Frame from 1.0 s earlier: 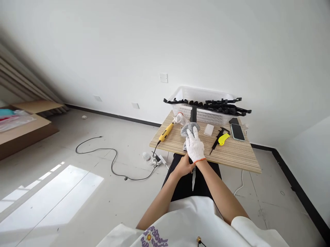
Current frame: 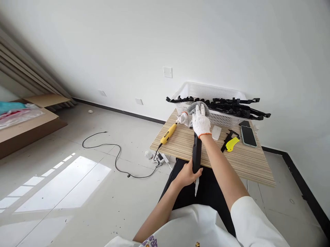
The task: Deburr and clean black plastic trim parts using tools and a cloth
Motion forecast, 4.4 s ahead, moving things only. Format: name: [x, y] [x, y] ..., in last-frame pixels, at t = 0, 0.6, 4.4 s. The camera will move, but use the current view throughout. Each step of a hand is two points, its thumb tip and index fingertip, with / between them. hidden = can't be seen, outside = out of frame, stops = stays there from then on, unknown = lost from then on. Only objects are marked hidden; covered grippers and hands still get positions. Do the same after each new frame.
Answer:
long black plastic trim part: [197, 142] [198, 134] [201, 126]
grey cleaning cloth: [196, 109] [195, 140] [196, 135]
left hand: [202, 168]/[200, 161] [199, 173]/[200, 169] unknown
right hand: [193, 114]/[193, 104] [192, 148]/[193, 138] [195, 142]/[198, 133]

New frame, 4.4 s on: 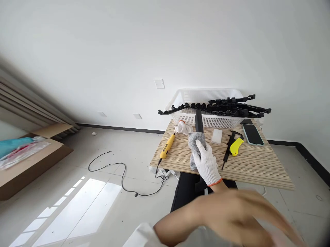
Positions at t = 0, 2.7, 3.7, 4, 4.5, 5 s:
grey cleaning cloth: [195, 144] [193, 149] [200, 146] [201, 155] [199, 156] [197, 138]
right hand: [195, 153]/[197, 142] [196, 148]/[196, 138] [202, 149]/[204, 141] [199, 160]/[203, 151] [195, 155]/[200, 149] [200, 135]/[198, 135]

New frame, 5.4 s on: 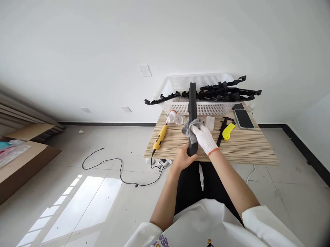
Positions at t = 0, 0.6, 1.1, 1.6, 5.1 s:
long black plastic trim part: [193, 117] [190, 118] [190, 118] [192, 119] [195, 124]
grey cleaning cloth: [191, 129] [190, 141] [190, 126] [193, 146] [193, 144]
left hand: [195, 154]/[192, 153] [194, 154]/[192, 151] [193, 154]/[190, 153] [194, 154]/[195, 147] [200, 167]/[193, 145]
right hand: [192, 126]/[190, 127] [190, 139]/[188, 137] [191, 121]/[192, 127] [189, 147]/[190, 145] [197, 142]/[194, 137]

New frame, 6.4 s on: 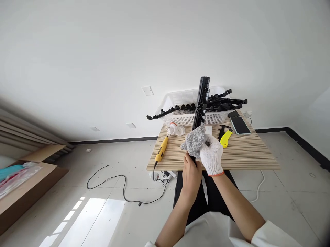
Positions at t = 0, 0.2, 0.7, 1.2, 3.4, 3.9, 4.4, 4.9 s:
long black plastic trim part: [199, 119] [199, 118] [196, 121] [195, 131] [198, 160] [191, 158] [163, 146] [176, 143]
grey cleaning cloth: [195, 140] [196, 133] [193, 141] [195, 147] [201, 121] [190, 141] [183, 143] [175, 145]
right hand: [199, 138]/[198, 137] [200, 132]/[200, 131] [201, 139]/[199, 140] [195, 146]/[194, 141] [208, 123]/[201, 128] [189, 141]/[189, 137] unknown

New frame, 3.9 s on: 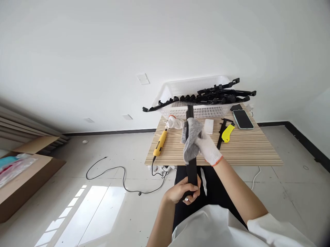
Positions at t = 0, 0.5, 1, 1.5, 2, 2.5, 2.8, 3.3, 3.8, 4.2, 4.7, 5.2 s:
long black plastic trim part: [192, 154] [161, 140] [175, 138] [196, 126] [187, 137] [185, 137] [185, 137] [185, 138] [189, 135] stops
grey cleaning cloth: [191, 137] [184, 140] [173, 143] stops
black caliper: [222, 132] [222, 132] [222, 132] [222, 132] [222, 132] [222, 132] [212, 133] [207, 135] [193, 150] [194, 142] [191, 130] [191, 130]
left hand: [197, 188]/[197, 185] [181, 171]/[179, 172] [176, 161]/[182, 165] [190, 160]/[186, 158] [188, 156]/[189, 157] [184, 154]/[185, 157] [183, 157]/[185, 159] [187, 159]/[187, 158] [195, 155]/[196, 151] [195, 156]/[195, 151] [196, 157]/[197, 151] [197, 157]/[198, 154]

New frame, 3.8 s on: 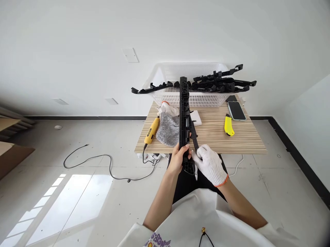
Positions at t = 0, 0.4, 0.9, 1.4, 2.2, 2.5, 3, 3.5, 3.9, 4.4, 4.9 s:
long black plastic trim part: [185, 124] [183, 123] [184, 124] [184, 124] [185, 126] [186, 126] [183, 124] [178, 108] [177, 110] [176, 111] [177, 114]
black caliper: [194, 137] [200, 125] [197, 111] [197, 111] [198, 112] [198, 113] [208, 112] [197, 131] [196, 131] [195, 130] [213, 131]
left hand: [189, 144]/[191, 140] [190, 145]/[190, 140] [190, 146]/[191, 141] [191, 146]/[192, 143] [190, 146]/[190, 143] [189, 147]/[190, 144] [183, 141]/[187, 138] [181, 129]/[184, 129] stops
right hand: [194, 152]/[199, 158] [199, 135]/[205, 132] [196, 121]/[201, 122] [196, 123]/[199, 115] [196, 127]/[207, 113] [197, 128]/[203, 114] [204, 128]/[211, 118] [198, 145]/[203, 137] [199, 144]/[200, 139] [198, 144]/[199, 138] [214, 138]/[216, 129]

